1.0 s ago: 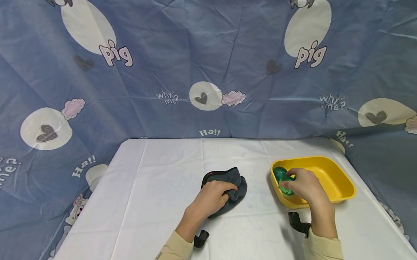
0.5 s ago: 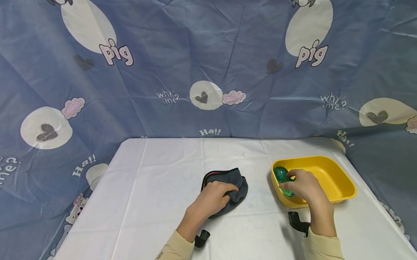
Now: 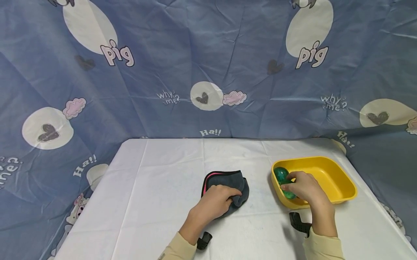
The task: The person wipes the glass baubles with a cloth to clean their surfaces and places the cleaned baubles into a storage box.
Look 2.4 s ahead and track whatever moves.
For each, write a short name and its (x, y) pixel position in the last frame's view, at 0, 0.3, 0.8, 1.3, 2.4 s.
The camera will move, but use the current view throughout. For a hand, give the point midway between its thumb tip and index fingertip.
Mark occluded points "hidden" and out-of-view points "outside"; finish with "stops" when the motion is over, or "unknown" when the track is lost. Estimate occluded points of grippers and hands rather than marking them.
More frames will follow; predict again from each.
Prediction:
left hand: (233, 196) (233, 194) (228, 194) (231, 201) (237, 206)

